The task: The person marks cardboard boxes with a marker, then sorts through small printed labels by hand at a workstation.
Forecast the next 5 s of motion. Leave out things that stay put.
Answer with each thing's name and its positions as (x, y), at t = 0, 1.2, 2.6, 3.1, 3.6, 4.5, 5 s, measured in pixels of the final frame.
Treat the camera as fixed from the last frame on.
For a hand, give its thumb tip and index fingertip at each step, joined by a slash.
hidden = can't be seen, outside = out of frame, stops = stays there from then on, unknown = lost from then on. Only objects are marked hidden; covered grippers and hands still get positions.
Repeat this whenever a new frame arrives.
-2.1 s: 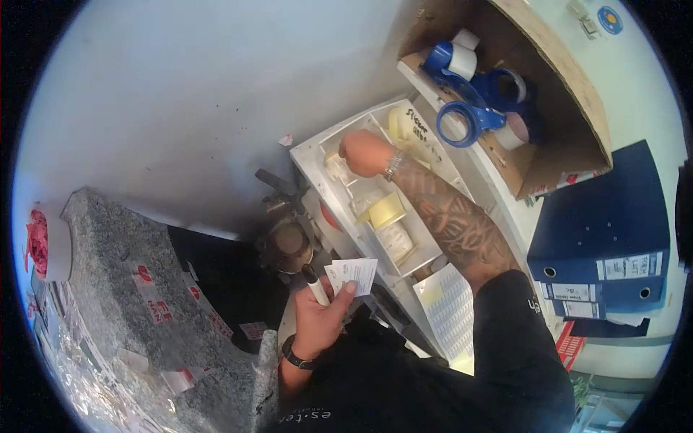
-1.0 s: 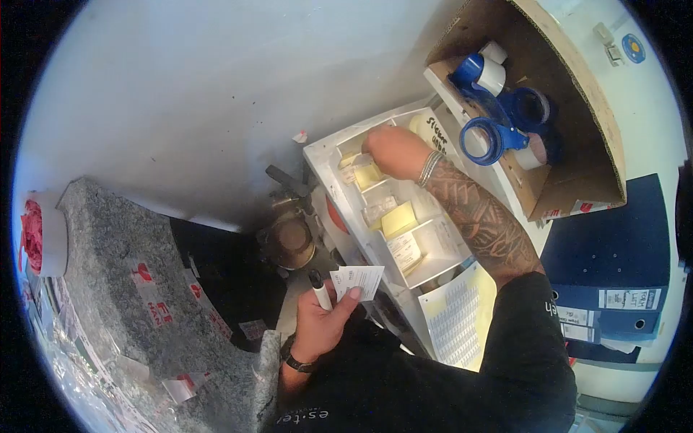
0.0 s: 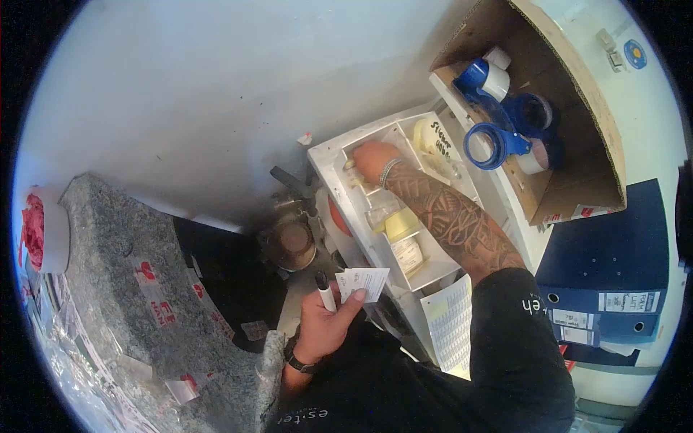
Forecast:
white marker with black cap: (327, 296) (335, 296) (323, 292) (356, 323) (393, 350) (409, 405) outside
stack of white printed labels: (363, 285) (372, 290) (355, 280) (392, 307) (425, 345) (430, 408) outside
white printed label: hidden (383, 162) (391, 260) (402, 304) (428, 343) hidden hidden
left hand: (361, 295)/(365, 286) (370, 300)/(373, 293) (360, 289)/(361, 284) (394, 318)/(393, 311) (417, 353)/(420, 346) (427, 409)/(422, 407) outside
right hand: (367, 165)/(364, 161) (378, 155)/(379, 144) (404, 244)/(399, 233) (421, 304)/(430, 288) (442, 350)/(435, 336) (439, 398)/(469, 383) (506, 376)/(516, 362)

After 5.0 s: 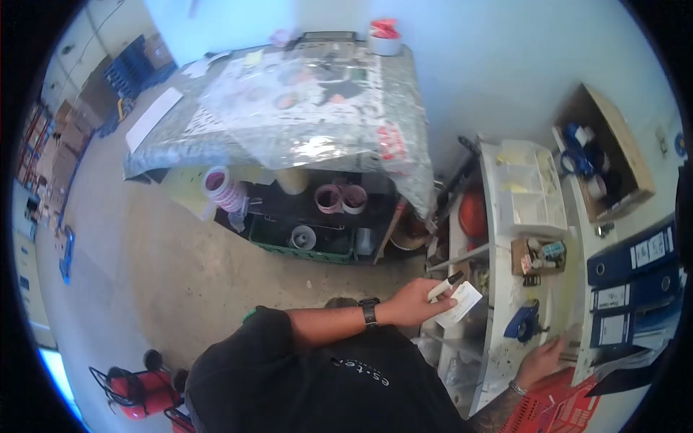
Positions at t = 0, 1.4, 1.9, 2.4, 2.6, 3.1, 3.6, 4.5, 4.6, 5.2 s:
white marker with black cap: (444, 286) (131, 175) (154, 163) (153, 99) (160, 106) (155, 114) stops
stack of white printed labels: (458, 304) (152, 170) (162, 161) (187, 104) (189, 115) (242, 118) (431, 185) (327, 143) (267, 123) (136, 120)
large yellow sticker sheet: hidden (287, 79) (279, 94) (279, 94) (279, 94) (279, 94) (288, 141) (265, 109) (262, 110) (246, 119)
left hand: (456, 303)/(449, 302) (143, 173)/(149, 172) (157, 165)/(164, 163) (147, 108)/(145, 106) (154, 114)/(154, 109) (167, 141)/(171, 116) (214, 189)/(229, 188) (182, 98)/(197, 99) (180, 99)/(195, 97) (127, 96)/(154, 109)
right hand: (552, 341)/(562, 332) (238, 120)/(239, 99) (162, 153)/(169, 154) (186, 103)/(192, 100) (187, 115)/(194, 111) (244, 120)/(253, 116) (451, 202)/(452, 191) (339, 150)/(346, 145) (275, 121)/(287, 118) (139, 111)/(147, 110)

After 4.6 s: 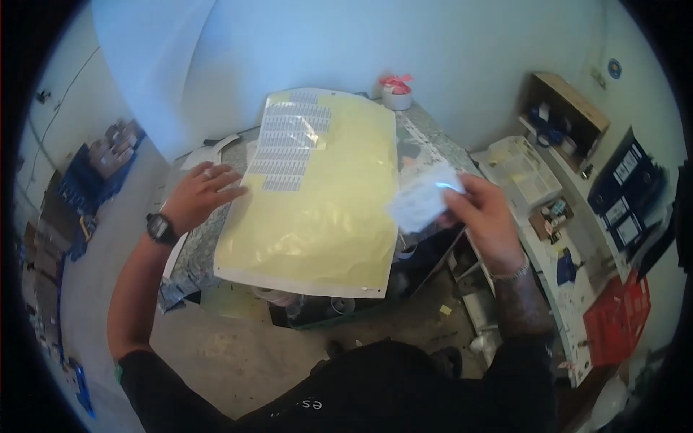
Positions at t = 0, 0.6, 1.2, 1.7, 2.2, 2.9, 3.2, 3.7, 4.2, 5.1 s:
stack of white printed labels: (426, 197) (200, 232) (216, 220) (260, 207) (287, 229) (274, 259) (276, 261) (284, 261) (268, 209) (221, 189)
left hand: (225, 196)/(246, 190) (172, 199)/(230, 212) (196, 211)/(231, 208) (230, 200)/(258, 187) (252, 205)/(297, 183) (279, 248)/(305, 204) (281, 258)/(306, 215) (276, 242)/(299, 203) (271, 221)/(293, 197) (230, 193)/(247, 167)
right hand: (450, 194)/(440, 189) (210, 218)/(214, 216) (230, 212)/(231, 179) (318, 170)/(303, 147) (301, 225)/(285, 181) (318, 274)/(288, 237) (313, 275)/(278, 242) (314, 269)/(280, 241) (293, 232)/(271, 200) (269, 198)/(245, 158)

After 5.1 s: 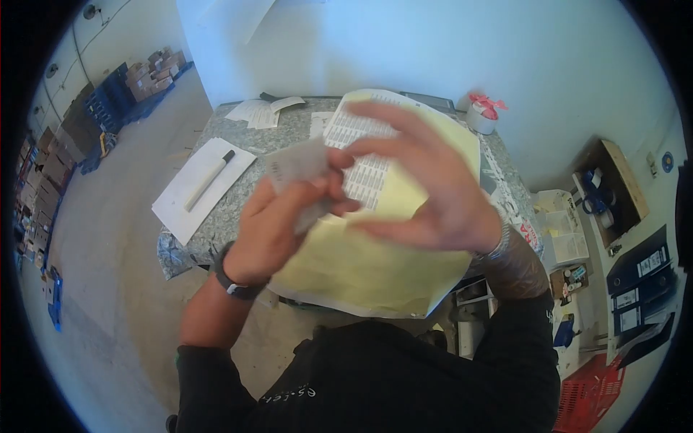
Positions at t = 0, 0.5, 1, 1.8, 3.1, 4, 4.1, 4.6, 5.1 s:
stack of white printed labels: (300, 176) (344, 243) (345, 256) (309, 213) (327, 263) (328, 264) (327, 264) (319, 258) (251, 254)
white printed label: hidden hidden hidden hidden (328, 256) (330, 257) (330, 257) (330, 248) (282, 248)
small narrow sticker: hidden hidden (382, 241) (396, 206) (347, 276) (343, 258) (343, 257) hidden hidden
left hand: (314, 188)/(341, 159) (340, 259)/(356, 218) (338, 263)/(352, 238) (329, 218)/(336, 198) (294, 226)/(356, 240) (299, 225)/(358, 242) (297, 222)/(357, 238) (301, 241)/(348, 241) (263, 242)/(282, 230)
right hand: (369, 214)/(363, 156) (391, 266)/(389, 227) (390, 255)/(387, 240) (415, 209)/(414, 202) (368, 279)/(366, 263) (352, 265)/(355, 248) (352, 267)/(356, 245) (339, 257)/(342, 236) (287, 241)/(293, 226)

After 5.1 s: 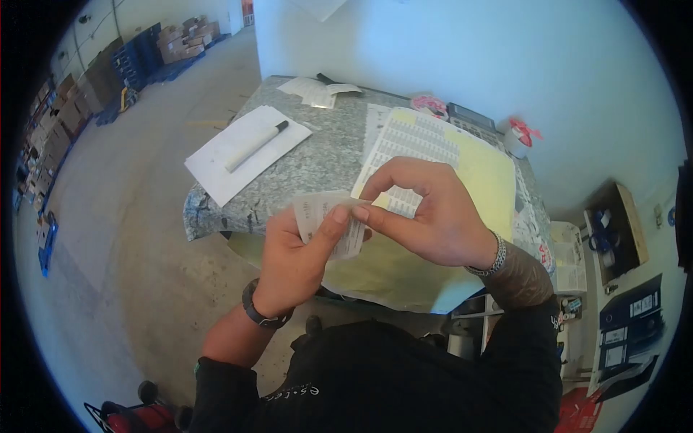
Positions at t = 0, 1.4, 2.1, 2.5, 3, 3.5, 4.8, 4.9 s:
stack of white printed labels: (323, 224) (395, 237) (378, 243) (388, 253) (391, 241) (389, 241) (373, 237) (358, 233)
large yellow sticker sheet: (424, 206) (438, 211) stops
white printed label: (341, 225) (308, 159) stops
white printed label: hidden hidden (379, 243) (389, 253) (392, 241) (390, 241) (387, 236) (380, 231)
small narrow sticker: hidden (429, 230) (429, 214) (445, 223) (410, 241) (407, 237) hidden hidden
left hand: (344, 212)/(357, 206) (395, 251)/(406, 220) (399, 254)/(411, 219) (403, 245)/(421, 229) (382, 211)/(411, 224) (393, 229)/(414, 230) (392, 247)/(403, 223) (382, 239)/(388, 216)
right hand: (369, 216)/(374, 203) (437, 246)/(439, 236) (444, 247)/(443, 231) (464, 220)/(465, 214) (427, 249)/(431, 238) (423, 241)/(427, 232) (416, 226)/(420, 212) (406, 223)/(411, 213)

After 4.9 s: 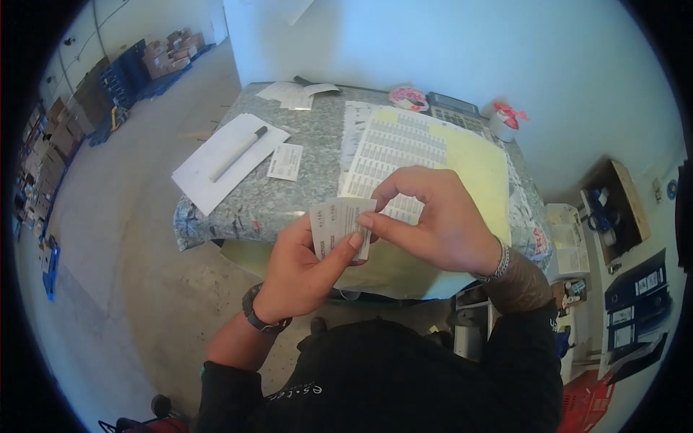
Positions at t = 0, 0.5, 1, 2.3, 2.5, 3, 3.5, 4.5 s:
stack of white printed labels: (331, 231) (254, 230) (336, 222) (360, 229) (349, 221) (348, 235) (362, 233) (361, 232)
white printed label: (352, 226) (292, 151) (298, 164) stops
small narrow sticker: hidden hidden hidden (414, 220) (428, 197) (401, 219) (412, 227) (380, 239)
left hand: (355, 234)/(361, 211) (266, 224)/(270, 210) (363, 236)/(357, 206) (385, 249)/(379, 219) (383, 241)/(378, 214) (374, 252)/(375, 204) (348, 212)/(378, 210) (364, 227)/(381, 211)
right hand: (377, 216)/(383, 206) (305, 127)/(315, 134) (416, 224)/(417, 204) (422, 230)/(423, 222) (441, 207)/(442, 198) (429, 228)/(432, 206) (433, 219)/(435, 214) (394, 226)/(399, 219)

